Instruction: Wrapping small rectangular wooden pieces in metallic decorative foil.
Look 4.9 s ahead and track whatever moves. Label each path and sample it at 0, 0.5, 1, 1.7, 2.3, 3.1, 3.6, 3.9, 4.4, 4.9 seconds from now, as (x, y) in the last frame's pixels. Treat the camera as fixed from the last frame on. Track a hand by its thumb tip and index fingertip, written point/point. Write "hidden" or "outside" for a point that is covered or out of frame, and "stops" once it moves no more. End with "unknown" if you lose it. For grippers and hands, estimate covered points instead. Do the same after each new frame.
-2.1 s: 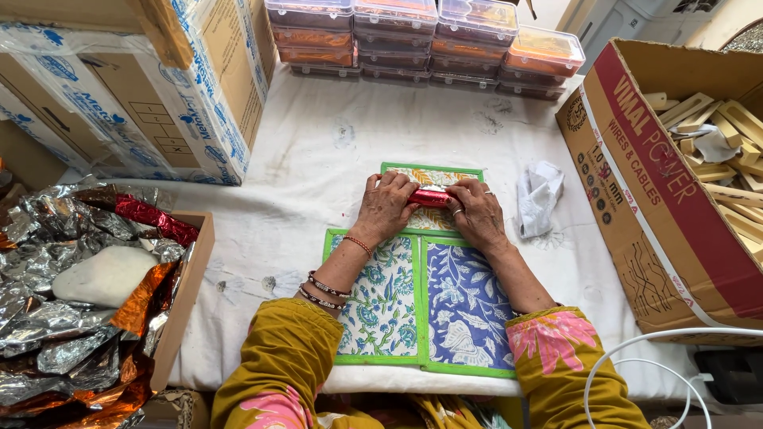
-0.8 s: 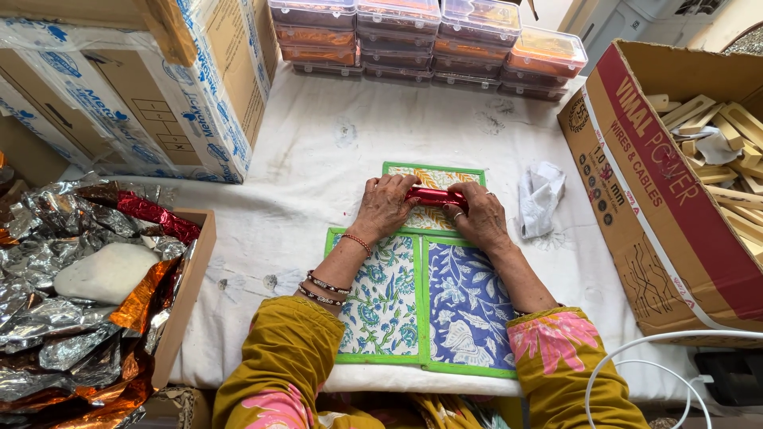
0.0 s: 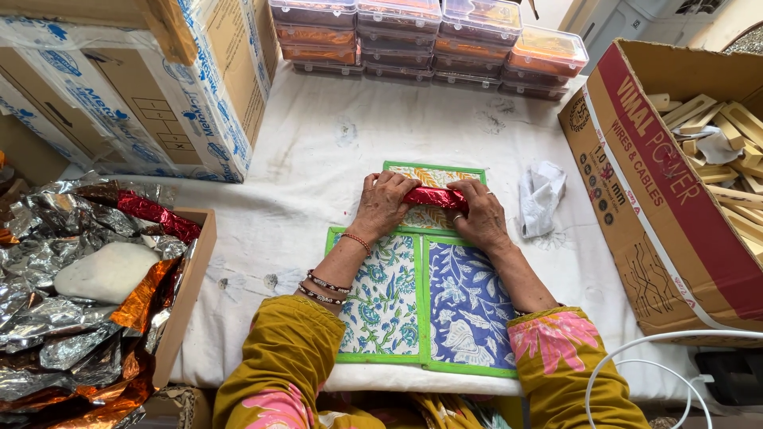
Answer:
red foil-wrapped bundle: (434, 198) (432, 195) (430, 193) (434, 192) (469, 155) (562, 136) (560, 146) (568, 151) stops
left hand: (413, 201)/(417, 182) (412, 200)/(417, 181) (411, 199)/(417, 178) (413, 195)/(416, 178) (427, 214)/(431, 200) stops
right hand: (452, 214)/(450, 187) (453, 204)/(452, 187) (451, 203)/(450, 186) (458, 206)/(452, 182) (485, 179)/(497, 164) (561, 156)/(577, 154) (561, 171)/(576, 163) (576, 191)/(586, 178) (733, 172)/(724, 157) (648, 183)/(650, 164)

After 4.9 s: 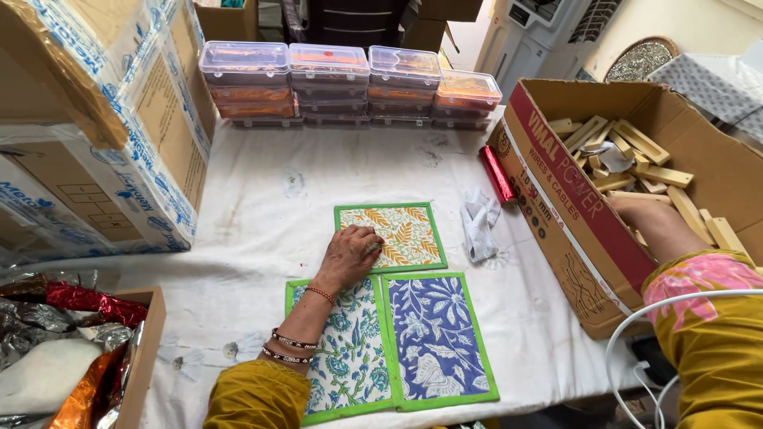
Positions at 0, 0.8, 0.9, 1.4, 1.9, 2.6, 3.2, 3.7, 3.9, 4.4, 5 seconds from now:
rectangular wooden piece: hidden hidden hidden (625, 152) (619, 156) (604, 174) hidden hidden hidden hidden (614, 152)
rectangular slotted wooden piece: hidden hidden hidden (648, 150) (642, 154) (622, 172) (605, 177) (611, 184) (613, 187) (618, 194) (642, 155)
right hand: (572, 198)/(571, 180) (590, 198)/(588, 202) (596, 192)/(596, 196) (626, 161)/(620, 154) (624, 164)/(615, 162) (612, 186)/(615, 196) (603, 191)/(610, 199) (620, 224)/(628, 215) (623, 233)/(632, 217) (623, 205)/(635, 200) (639, 160)/(635, 151)

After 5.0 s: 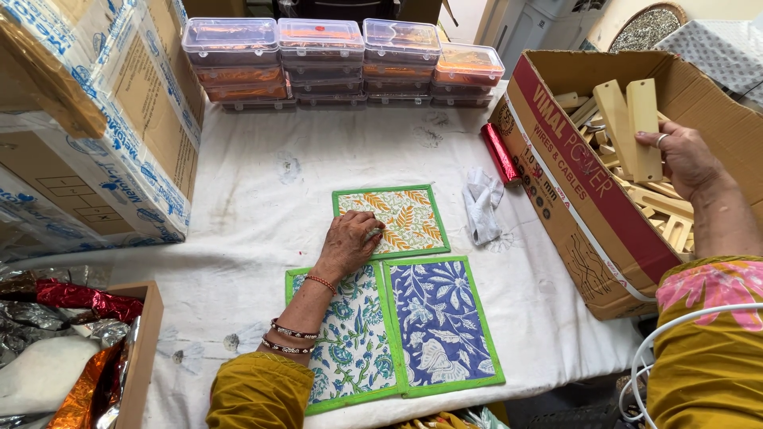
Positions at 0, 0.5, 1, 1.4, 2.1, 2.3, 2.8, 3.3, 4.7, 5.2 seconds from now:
white wiping cloth: (482, 206) (482, 206) (482, 206) (476, 202) (469, 196) (436, 202) (397, 235) (434, 206) (376, 209) (402, 198)
rectangular wooden piece: (615, 126) (627, 104) (428, 183) (398, 211) (384, 206) (384, 206) (385, 206) (391, 211) (368, 215) (375, 208)
rectangular slotted wooden piece: (644, 129) (657, 107) (429, 191) (396, 224) (386, 215) (385, 217) (381, 217) (396, 220) (371, 224) (382, 221)
left hand: (380, 237)/(380, 228) (383, 235)/(384, 226) (373, 211)/(362, 186) (382, 228)/(369, 202) (375, 226)/(361, 201) (389, 229)/(376, 193) (400, 239)/(398, 222) (385, 239)/(367, 213) (377, 231)/(362, 211) (369, 215)/(360, 210)
right hand: (641, 134)/(637, 125) (651, 132)/(667, 118) (459, 197)/(452, 183) (439, 207)/(440, 189) (468, 205)/(469, 198) (442, 207)/(444, 201) (397, 241)/(395, 220) (431, 208)/(435, 189) (389, 221)/(376, 206) (408, 202)/(408, 188)

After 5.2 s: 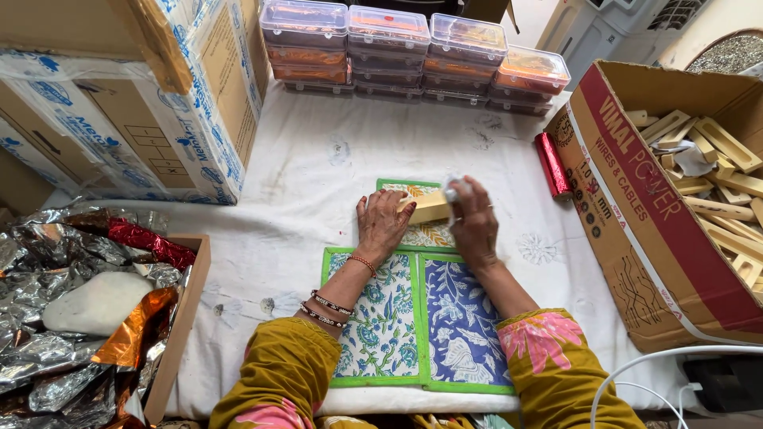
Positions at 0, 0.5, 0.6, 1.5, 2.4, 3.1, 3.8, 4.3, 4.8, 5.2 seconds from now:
white wiping cloth: (452, 193) (459, 197) (466, 199) (461, 198) (468, 197) (449, 196) (482, 197) (485, 189) (448, 194) (479, 193)
rectangular wooden piece: (421, 200) (424, 195) (429, 194) (429, 196) (429, 194) (428, 194) (431, 196) (443, 197) (433, 198) (444, 196)
rectangular slotted wooden piece: (427, 213) (428, 207) (431, 206) (432, 208) (434, 208) (430, 206) (442, 205) (444, 206) (436, 207) (445, 205)
left hand: (415, 206)/(406, 200) (416, 221)/(409, 199) (416, 220)/(409, 199) (425, 226)/(413, 204) (418, 226)/(411, 204) (417, 210)/(409, 205) (398, 215)/(406, 189) (414, 206)/(420, 179) (417, 211)/(424, 179) (419, 211)/(423, 180)
right hand: (456, 198)/(459, 184) (463, 201)/(461, 187) (468, 200)/(467, 186) (463, 198)/(464, 183) (472, 201)/(469, 188) (449, 208)/(449, 196) (489, 195)/(488, 186) (490, 188)/(493, 175) (453, 204)/(449, 189) (482, 193)/(483, 179)

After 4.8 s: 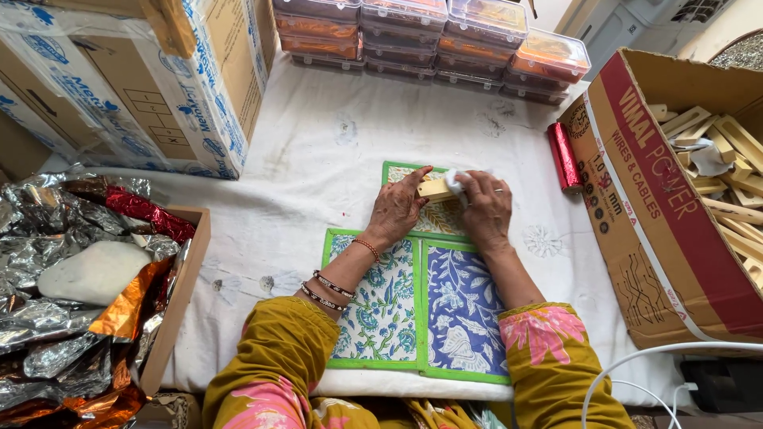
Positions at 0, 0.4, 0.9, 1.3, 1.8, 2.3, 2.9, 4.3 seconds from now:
white wiping cloth: (455, 182) (487, 183) (473, 180) (484, 190) (439, 192) (482, 186) (433, 198) (484, 189)
rectangular wooden piece: (440, 186) (451, 184) (445, 185) (416, 169) (421, 168) (419, 168) (412, 166) (427, 156)
rectangular slotted wooden piece: (442, 195) (452, 194) (446, 194) (446, 193) (447, 198) (447, 199) (424, 207) (439, 191)
left hand: (423, 199)/(432, 166) (425, 198)/(431, 166) (424, 197)/(429, 167) (397, 185)/(392, 161) (425, 215)/(420, 201) (427, 209)/(417, 199) (427, 210)/(419, 198) (402, 182)/(403, 157)
right hand: (460, 193)/(457, 178) (490, 183)/(492, 169) (478, 190)/(473, 174) (494, 195)/(489, 178) (456, 193)/(454, 182) (485, 193)/(480, 179) (451, 198)/(447, 183) (489, 192)/(485, 174)

